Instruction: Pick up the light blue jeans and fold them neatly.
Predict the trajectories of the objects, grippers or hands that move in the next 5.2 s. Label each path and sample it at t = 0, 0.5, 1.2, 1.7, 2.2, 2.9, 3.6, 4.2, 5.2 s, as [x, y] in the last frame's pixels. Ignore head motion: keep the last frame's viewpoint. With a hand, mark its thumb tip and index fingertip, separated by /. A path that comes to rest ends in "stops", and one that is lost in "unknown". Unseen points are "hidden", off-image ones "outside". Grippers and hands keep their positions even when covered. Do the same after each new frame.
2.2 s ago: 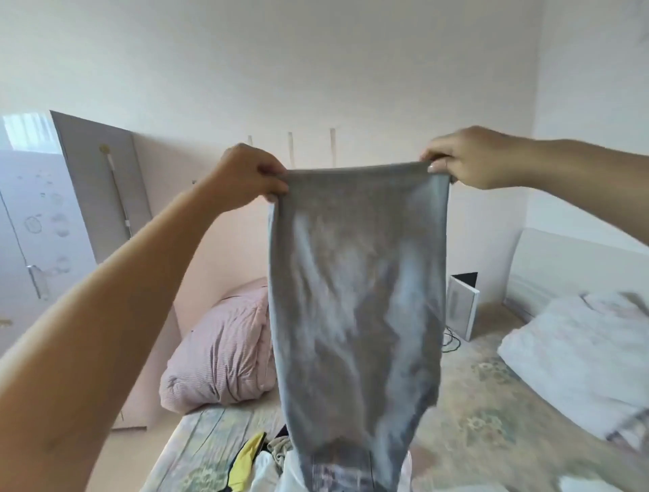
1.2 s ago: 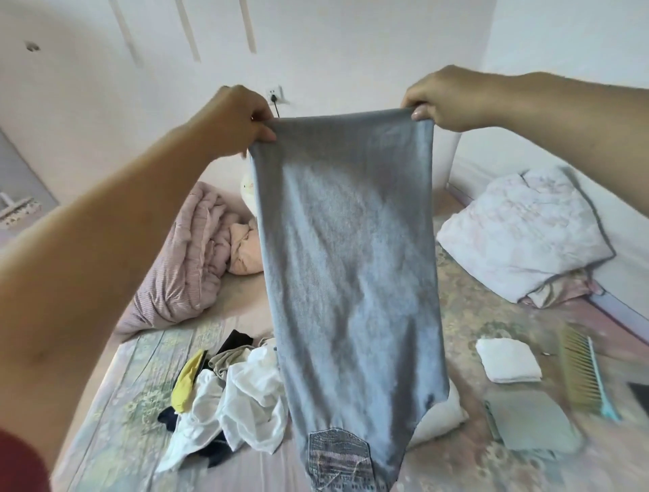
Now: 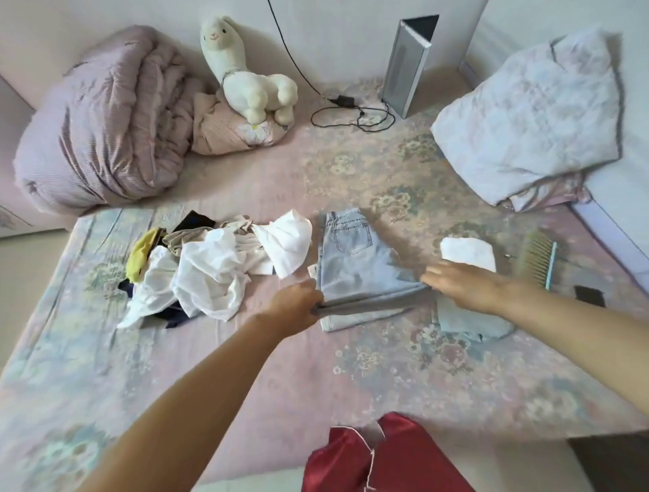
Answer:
light blue jeans: [357, 266] [365, 324] [359, 284] [361, 284] [365, 295] [366, 283] [361, 247] [357, 250] [357, 217]
left hand: [319, 305]/[315, 303] [327, 408]/[329, 401] [328, 312]/[322, 320] [328, 320]/[326, 328] [333, 333]/[329, 340] [337, 316]/[343, 306] [334, 246]/[333, 253] [329, 253]/[323, 264] [333, 215]/[325, 211]
right hand: [449, 284]/[423, 282] [454, 384]/[429, 385] [395, 310]/[404, 310] [391, 312]/[392, 312] [409, 321]/[414, 336] [420, 306]/[406, 293] [385, 238]/[385, 243] [376, 233]/[385, 245] [386, 213]/[390, 212]

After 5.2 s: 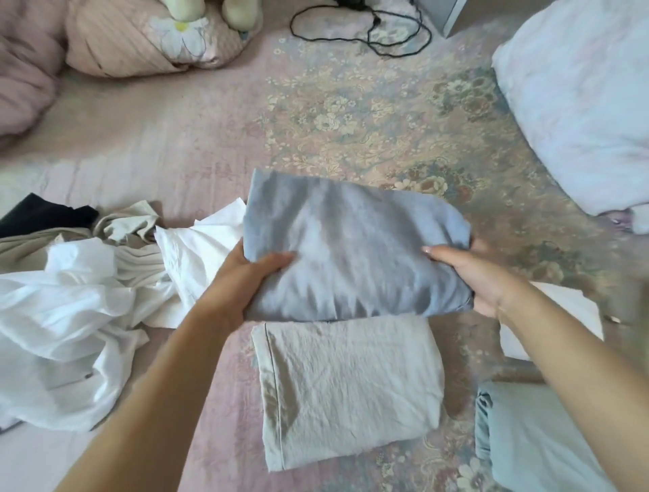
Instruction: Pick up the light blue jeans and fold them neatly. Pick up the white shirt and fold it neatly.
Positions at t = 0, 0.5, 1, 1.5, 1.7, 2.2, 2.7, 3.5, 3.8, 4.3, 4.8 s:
light blue jeans: [355, 249] [356, 364] [353, 379] [350, 367] [349, 365] [347, 359] [346, 361] [353, 350] stops
left hand: [296, 256]/[282, 234] [275, 388]/[287, 400] [272, 389]/[272, 412] [261, 347]/[264, 365] [255, 348]/[261, 366] [279, 465]/[282, 472] [266, 440]/[271, 449] [320, 353]/[312, 324] [300, 380]/[294, 362] outside outside
right hand: [421, 247]/[426, 238] [439, 354]/[437, 363] [419, 364]/[421, 366] [427, 325]/[418, 335] [439, 323]/[435, 336] [439, 418]/[439, 413] [444, 400]/[441, 403] [347, 346]/[349, 312] [352, 357]/[355, 337] outside/[129, 465] [32, 442]/[32, 420]

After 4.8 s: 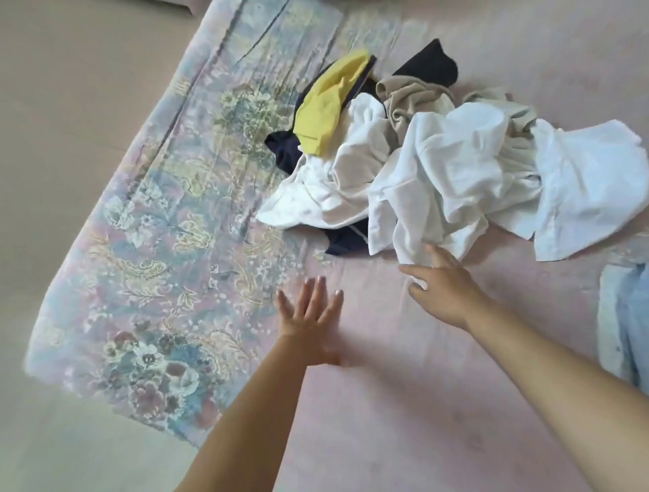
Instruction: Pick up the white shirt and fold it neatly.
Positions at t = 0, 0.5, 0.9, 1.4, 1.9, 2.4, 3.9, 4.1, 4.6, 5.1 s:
white button-up shirt: [477, 183] [466, 192] [522, 229] hidden hidden hidden hidden hidden hidden hidden
left hand: [348, 352]/[335, 285] [345, 342]/[335, 282] [495, 428]/[527, 347] unknown
right hand: [409, 280]/[396, 260] [428, 333]/[412, 308] [628, 487]/[571, 448] unknown

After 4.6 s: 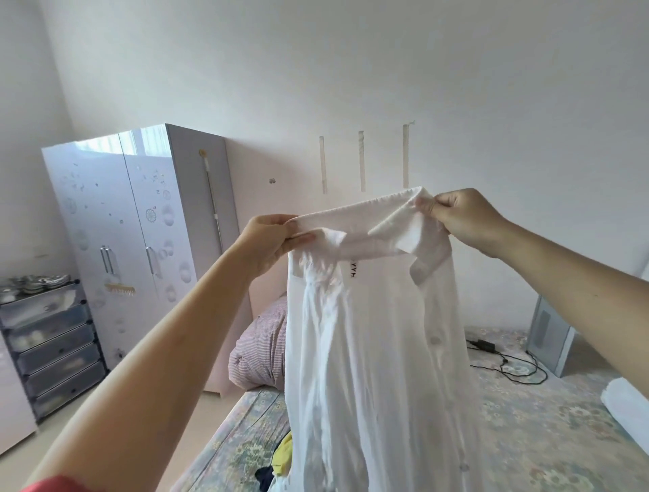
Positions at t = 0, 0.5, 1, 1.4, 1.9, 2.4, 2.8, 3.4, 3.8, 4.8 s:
white button-up shirt: [373, 350] [396, 364] [325, 401] [319, 437] [362, 473] outside outside outside stops
left hand: [302, 228]/[308, 227] [309, 222]/[301, 219] [257, 198]/[259, 200] [275, 258]/[268, 262] [332, 345]/[325, 347] [350, 464]/[347, 457] outside outside outside outside
right hand: [411, 200]/[434, 226] [430, 174]/[433, 190] [413, 173]/[419, 199] [399, 243]/[416, 263] [401, 346]/[405, 362] [405, 469]/[410, 484] outside outside outside outside

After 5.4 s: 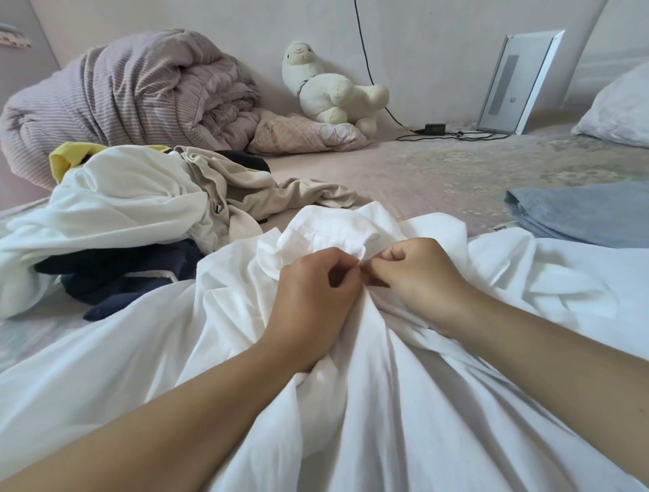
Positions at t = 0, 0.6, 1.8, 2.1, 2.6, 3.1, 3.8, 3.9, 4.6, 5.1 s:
white button-up shirt: [365, 365] [361, 366] [362, 370] [362, 368] [357, 362] [359, 355] [353, 372] [356, 374] stops
left hand: [358, 269]/[367, 275] [351, 264]/[356, 265] [364, 269]/[360, 269] [363, 268]/[360, 268] [341, 234]/[349, 249] [352, 260]/[334, 232] [312, 248]/[306, 265] [316, 241]/[313, 263] [356, 254]/[361, 261] [356, 253]/[362, 264]
right hand: [362, 268]/[375, 279] [360, 263]/[365, 273] [358, 257]/[357, 269] [362, 259]/[361, 268] [357, 234]/[358, 223] [361, 208]/[366, 197] [357, 264]/[366, 261] [348, 277]/[369, 288] [364, 248]/[377, 272] [366, 250]/[372, 271]

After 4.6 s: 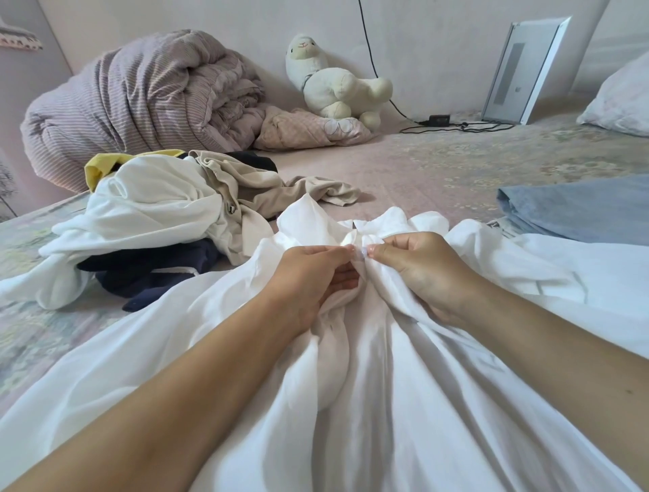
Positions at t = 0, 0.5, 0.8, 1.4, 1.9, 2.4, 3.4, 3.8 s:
left hand: [357, 250]/[361, 257] [357, 249]/[362, 260] [358, 253]/[356, 262] [350, 250]/[363, 260] [363, 262]/[361, 268] [367, 261]/[366, 267] [353, 251]/[356, 255] [368, 295]/[338, 277]
right hand: [364, 245]/[377, 266] [366, 246]/[372, 266] [363, 252]/[359, 262] [366, 249]/[373, 267] [364, 249]/[373, 276] [371, 258]/[370, 266] [363, 241]/[360, 228] [378, 299]/[401, 286]

